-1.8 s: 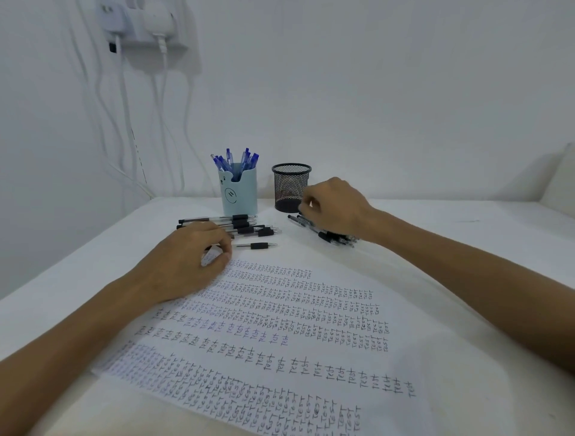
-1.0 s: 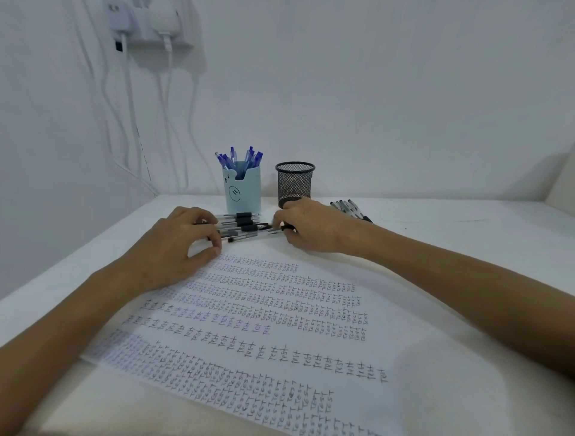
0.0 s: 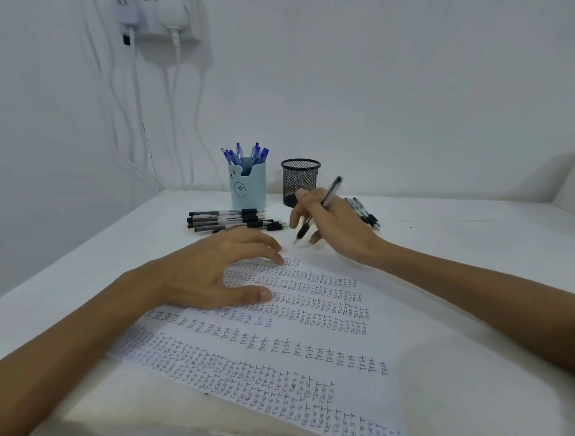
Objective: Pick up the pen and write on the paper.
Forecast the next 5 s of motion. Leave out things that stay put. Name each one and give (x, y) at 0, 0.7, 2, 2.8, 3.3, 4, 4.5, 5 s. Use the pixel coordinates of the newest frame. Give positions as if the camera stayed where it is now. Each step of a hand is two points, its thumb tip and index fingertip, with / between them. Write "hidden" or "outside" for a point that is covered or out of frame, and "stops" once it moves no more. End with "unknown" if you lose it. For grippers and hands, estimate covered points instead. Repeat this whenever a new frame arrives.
black-grip clear pen: (318, 209) (322, 220) (324, 223) (325, 220) (328, 218) (327, 207) (345, 212) (345, 213)
left hand: (272, 293)/(286, 261) (275, 301)/(290, 268) (275, 301)/(290, 270) (274, 300)/(291, 270) (260, 260)/(270, 251) (208, 237)/(220, 226) (205, 234)/(216, 220) (202, 233)/(215, 222)
right hand: (301, 189)/(294, 223) (294, 237)/(299, 251) (302, 251)/(308, 255) (305, 246)/(312, 252) (305, 211)/(308, 217) (310, 203)/(319, 211) (328, 203)/(342, 203) (327, 202)/(339, 203)

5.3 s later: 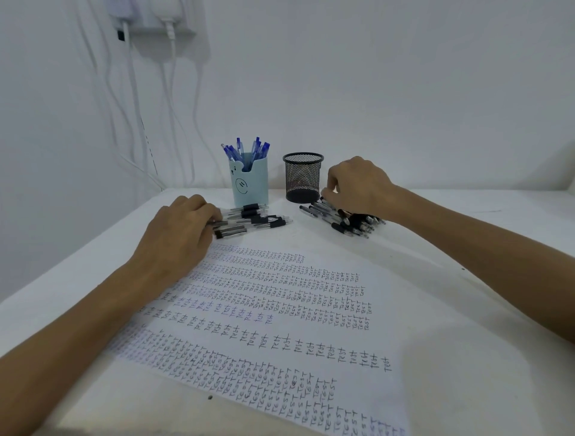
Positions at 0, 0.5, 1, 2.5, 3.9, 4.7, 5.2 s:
black-grip clear pen: (230, 216) (262, 216) (308, 181) (320, 184) (325, 216) stops
left hand: (205, 226)/(216, 218) (244, 223)/(247, 208) (238, 220)/(246, 198) (267, 266)/(280, 249) (281, 290)/(296, 263) stops
right hand: (327, 189)/(335, 190) (263, 217)/(260, 212) (303, 183)/(309, 193) (293, 145)/(321, 187) (305, 244)/(313, 247) (306, 241)/(313, 244) (306, 237)/(314, 240)

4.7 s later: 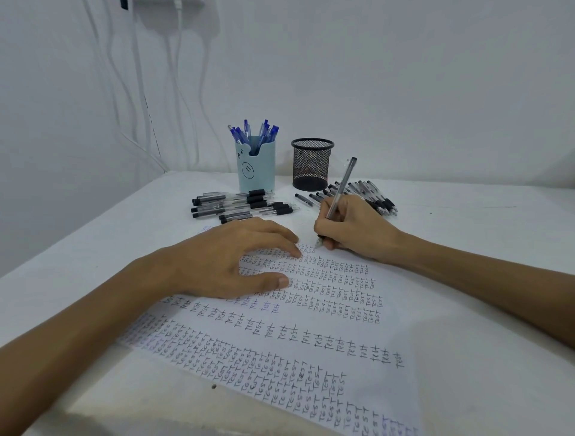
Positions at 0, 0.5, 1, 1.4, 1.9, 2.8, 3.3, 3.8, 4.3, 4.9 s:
black-grip clear pen: (336, 201) (335, 201) (337, 202) (339, 200) (336, 210) (350, 202) hidden hidden hidden hidden
black-grip clear pen: hidden hidden (257, 214) (256, 215) (254, 215) (261, 203) (275, 196) (326, 174) (339, 199) (342, 198)
left hand: (288, 278)/(303, 251) (287, 277)/(304, 250) (239, 225)/(247, 214) (234, 222)/(242, 214) (230, 218)/(234, 216) (234, 204)/(240, 195) (249, 195)/(249, 184) (282, 252)/(295, 227) (291, 288)/(308, 251) (290, 287)/(307, 251)
right hand: (314, 229)/(321, 232) (314, 225)/(323, 229) (315, 201)/(316, 204) (336, 178)/(320, 204) (331, 184)/(322, 200) (334, 187)/(346, 188) (275, 203)/(274, 197) (305, 131)/(326, 182) (331, 174)/(312, 218) (315, 204)/(314, 221)

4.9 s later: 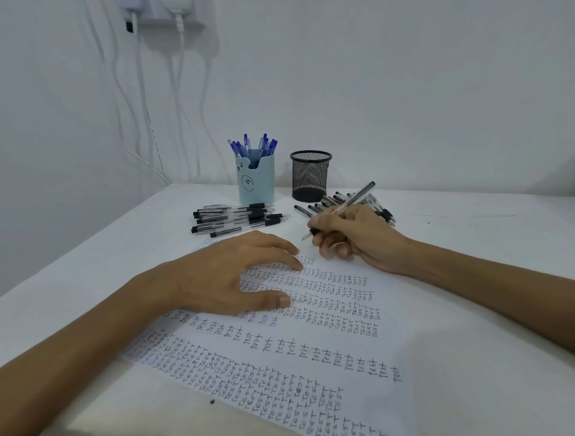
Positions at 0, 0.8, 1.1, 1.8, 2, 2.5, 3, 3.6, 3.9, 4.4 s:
black-grip clear pen: (249, 226) (249, 226) (249, 226) (249, 226) (249, 226) (249, 226) (249, 226) (250, 219) (254, 216) (257, 209)
left hand: (288, 299)/(305, 263) (288, 300)/(305, 264) (289, 298)/(305, 264) (289, 298)/(305, 263) (290, 298)/(305, 263) (289, 297)/(305, 262) (223, 231)/(232, 224) (219, 223)/(219, 223) (225, 213)/(228, 207) (232, 205)/(234, 199)
right hand: (313, 217)/(312, 233) (316, 245)/(322, 250) (315, 244)/(322, 249) (315, 239)/(324, 246) (316, 240)/(326, 248) (317, 238)/(328, 245) (320, 209)/(320, 214) (322, 189)/(326, 212) (308, 213)/(327, 204) (288, 209)/(283, 196)

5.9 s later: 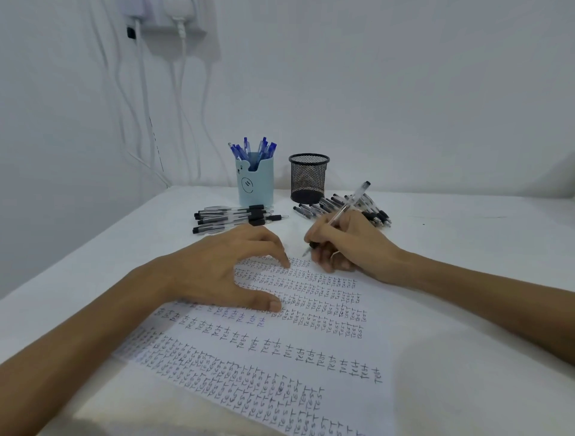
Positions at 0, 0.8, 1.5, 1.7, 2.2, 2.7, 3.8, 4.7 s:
black-grip clear pen: hidden hidden hidden hidden hidden (234, 222) (240, 215) (300, 204)
left hand: (281, 307)/(295, 266) (279, 308)/(297, 265) (279, 307)/(297, 263) (278, 306)/(296, 264) (281, 295)/(294, 264) (220, 231)/(226, 220) (227, 213)/(236, 210) (251, 216)/(260, 196)
right hand: (312, 236)/(312, 244) (310, 252)/(315, 258) (311, 248)/(318, 255) (311, 248)/(319, 255) (313, 240)/(320, 250) (317, 205)/(317, 221) (320, 202)/(341, 199) (267, 169)/(299, 209)

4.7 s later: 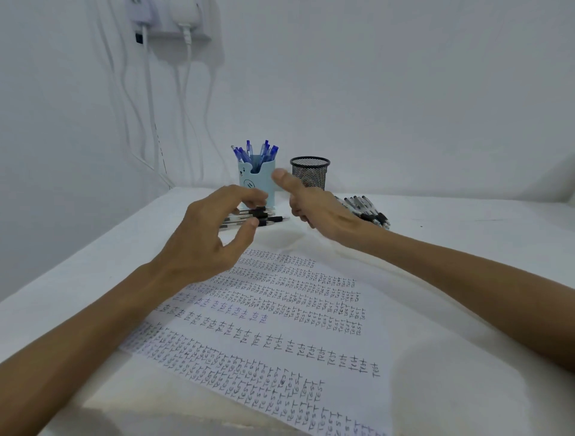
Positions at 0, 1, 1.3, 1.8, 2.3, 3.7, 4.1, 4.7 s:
black-grip clear pen: (301, 206) (345, 221) (345, 224) (342, 225) (342, 224) (345, 222) stops
left hand: (254, 217)/(263, 197) (287, 293)/(300, 265) (288, 294)/(301, 264) (287, 294)/(302, 265) (287, 294)/(302, 266) (285, 290)/(300, 266) (286, 288)/(300, 264) (229, 235)/(232, 221)
right hand: (270, 171)/(301, 211) (318, 237)/(317, 244) (318, 246)/(327, 253) (317, 249)/(324, 257) (317, 245)/(326, 254) (320, 241)/(327, 252) (321, 239)/(328, 251) (337, 193)/(324, 216)

